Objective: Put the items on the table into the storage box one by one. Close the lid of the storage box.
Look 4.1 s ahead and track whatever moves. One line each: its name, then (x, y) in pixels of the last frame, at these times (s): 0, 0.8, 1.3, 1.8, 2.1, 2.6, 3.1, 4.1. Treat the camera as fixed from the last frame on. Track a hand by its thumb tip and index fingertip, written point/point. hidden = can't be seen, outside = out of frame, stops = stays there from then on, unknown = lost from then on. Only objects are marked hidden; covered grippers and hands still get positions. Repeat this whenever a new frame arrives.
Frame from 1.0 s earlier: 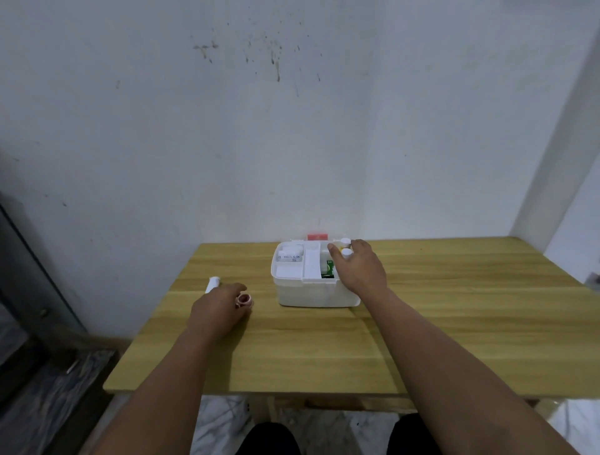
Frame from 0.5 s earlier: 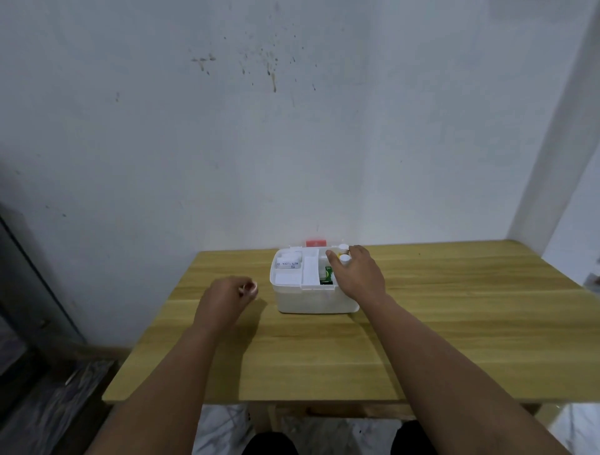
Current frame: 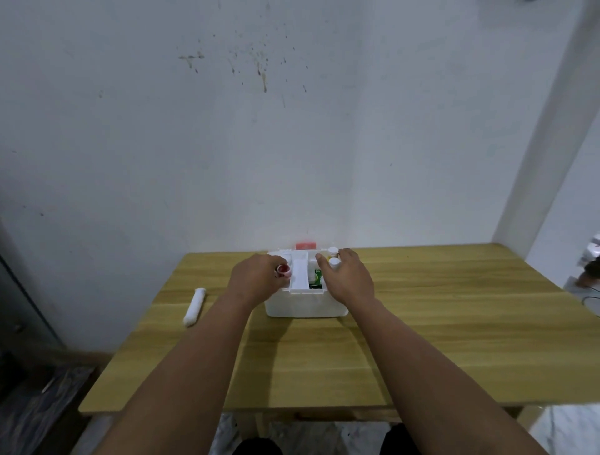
pair of red and white tape rolls: (282, 270) (282, 277) (277, 284) stops
white gauze roll: (195, 307) (195, 307) (203, 298) (209, 291) (251, 241) (281, 264) (302, 281) (302, 281)
clear box lid with red handle and latch: (306, 248) (306, 248) (306, 248) (306, 248) (306, 248) (306, 248) (306, 248) (303, 220)
left hand: (287, 276)/(285, 275) (286, 278)/(280, 272) (211, 291)/(206, 281) (207, 286)/(210, 297) (254, 245)/(247, 245) (296, 266)/(292, 266) (276, 246)/(265, 248) (266, 202)/(264, 225)
right hand: (319, 254)/(337, 252) (320, 255)/(337, 253) (321, 255)/(336, 253) (321, 254)/(336, 253) (320, 254)/(337, 253) (321, 252)/(334, 255) (341, 235)/(341, 257) (342, 203)/(346, 231)

